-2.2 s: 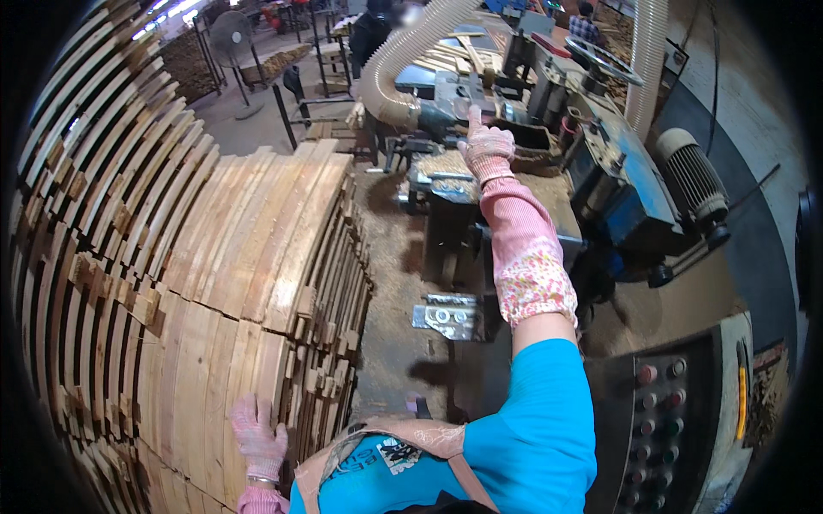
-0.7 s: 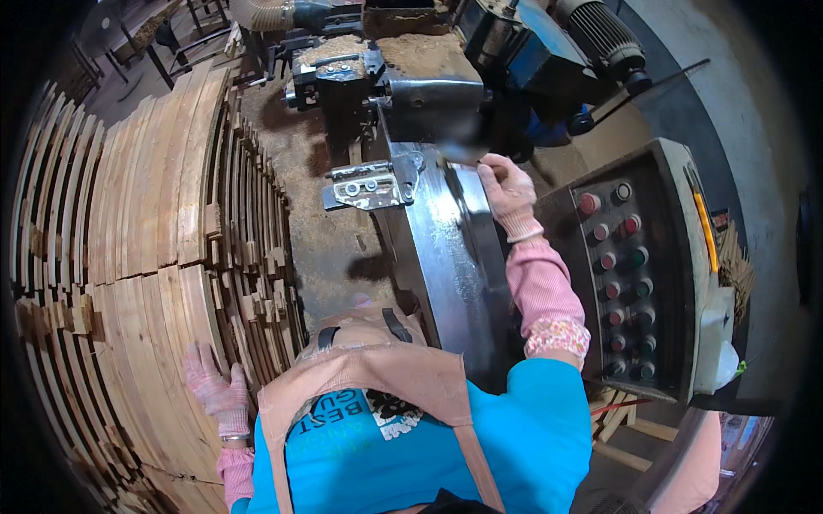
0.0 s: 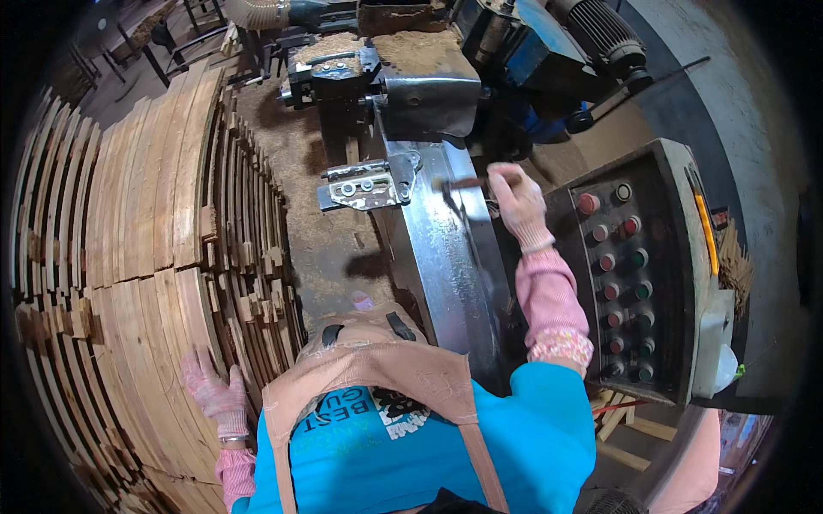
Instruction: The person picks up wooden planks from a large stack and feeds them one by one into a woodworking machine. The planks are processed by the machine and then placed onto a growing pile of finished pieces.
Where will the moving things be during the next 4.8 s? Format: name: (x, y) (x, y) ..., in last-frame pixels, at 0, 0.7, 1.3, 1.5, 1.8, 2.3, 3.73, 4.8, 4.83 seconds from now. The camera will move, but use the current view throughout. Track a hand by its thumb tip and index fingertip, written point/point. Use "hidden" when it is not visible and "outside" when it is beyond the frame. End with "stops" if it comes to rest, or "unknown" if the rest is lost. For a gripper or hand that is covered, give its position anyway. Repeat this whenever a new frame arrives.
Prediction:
wooden-handled brush: (468, 184) outside outside stops
pair of curved wooden planks: (197, 334) (203, 340) (158, 243) (315, 252) (472, 303) (440, 159) (441, 169) hidden hidden
pair of curved wooden planks: (175, 339) (175, 339) (175, 339) (175, 339) (175, 339) (175, 339) (478, 324) (466, 270) (464, 257)
pair of curved wooden planks: (154, 344) (154, 344) (154, 344) (154, 344) (154, 344) (154, 344) (154, 344) (174, 343) (177, 341)
left hand: (228, 372)/(198, 345) (229, 377)/(197, 349) (171, 228)/(143, 202) (314, 262)/(296, 213) (353, 336)/(343, 296) (275, 342)/(249, 312) (384, 342)/(373, 310) (188, 375)/(159, 352) (191, 376)/(161, 353)
right hand: (493, 176)/(494, 175) outside (289, 328)/(276, 262) (382, 350)/(401, 311) (466, 366)/(489, 349) (443, 240)/(464, 220) (470, 386)/(490, 366) (464, 328)/(479, 311) (461, 310)/(475, 293)

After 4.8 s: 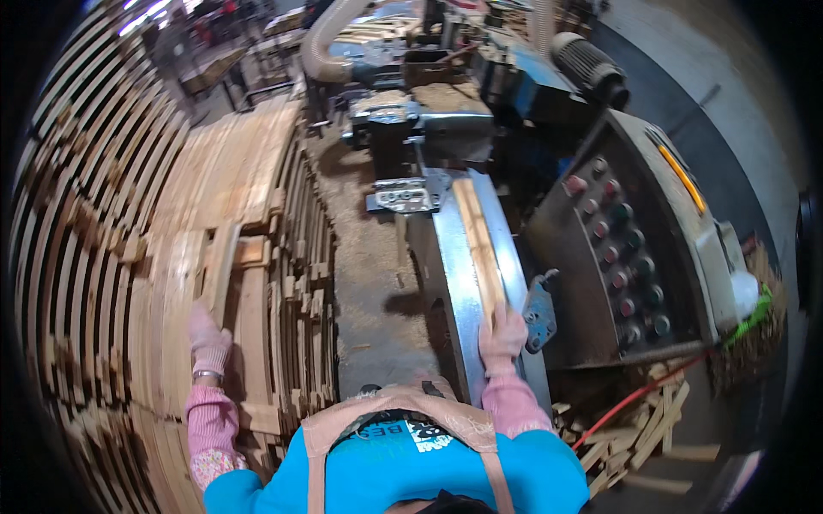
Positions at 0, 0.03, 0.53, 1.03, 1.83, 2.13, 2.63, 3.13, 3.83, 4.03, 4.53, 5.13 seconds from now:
pair of curved wooden planks: (480, 251) (478, 239) (461, 199) hidden hidden hidden hidden hidden hidden hidden hidden hidden
pair of curved wooden planks: (217, 289) (221, 285) (303, 196) (494, 257) (484, 284) (468, 214) (459, 187) hidden hidden hidden hidden hidden
pair of curved wooden planks: (180, 315) (180, 315) (180, 315) (180, 315) (195, 301) (230, 257) (392, 220) (472, 202) (484, 289) (472, 226) (473, 196) hidden
pair of curved wooden planks: (159, 316) (159, 316) (159, 316) (159, 316) (159, 316) (159, 316) (159, 316) (159, 316) (181, 306) (182, 284) (334, 192) (466, 198)
left hand: (217, 331)/(198, 301) (220, 330)/(201, 300) (322, 197)/(307, 177) (381, 333)/(369, 308) (202, 332)/(186, 302) (223, 315)/(206, 277) (402, 242)/(391, 214) (361, 311)/(352, 287) (183, 347)/(166, 321) (182, 344)/(160, 314) (349, 230)/(339, 219) (318, 301)/(312, 280)
right hand: (484, 325)/(498, 306) (482, 307)/(494, 288) (369, 310)/(372, 263) (489, 347)/(510, 328) (489, 361)/(507, 343) (470, 267)/(477, 250) (409, 339)/(434, 296) (478, 281)/(498, 258) (491, 368)/(510, 351) (477, 287)/(487, 272) (349, 327)/(368, 275) (468, 284)/(488, 264)

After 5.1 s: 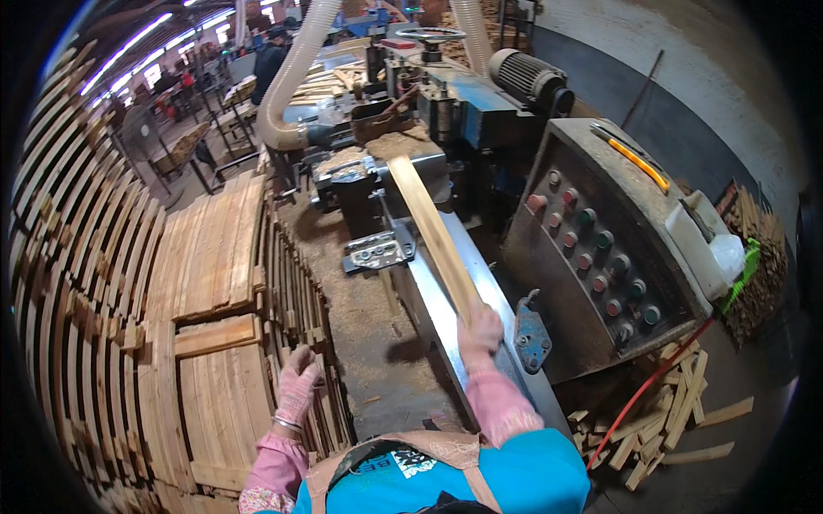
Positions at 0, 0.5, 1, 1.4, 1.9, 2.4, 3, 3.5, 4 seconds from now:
pair of curved wooden planks: (435, 242) (461, 305) (439, 252) (432, 237) hidden hidden hidden hidden hidden
pair of curved wooden planks: (166, 398) (171, 385) (177, 343) (287, 274) (451, 268) (443, 268) (432, 252) (424, 233) hidden
pair of curved wooden planks: (147, 405) (147, 405) (147, 405) (147, 405) (147, 405) (165, 380) (168, 330) (365, 278) (440, 232)
left hand: (316, 366)/(307, 347) (185, 422)/(162, 400) (181, 404)/(154, 371) (331, 296)/(322, 286) (346, 367)/(342, 353) (187, 379)/(175, 370) (186, 388)/(162, 364) (386, 308)/(380, 284) (290, 341)/(274, 325)
right hand: (458, 321)/(474, 297) (488, 376)/(507, 356) (449, 294)/(452, 283) (354, 376)/(359, 329) (478, 349)/(491, 328) (479, 341)/(493, 318) (458, 299)/(460, 284) (414, 372)/(431, 334) (463, 310)/(478, 286)

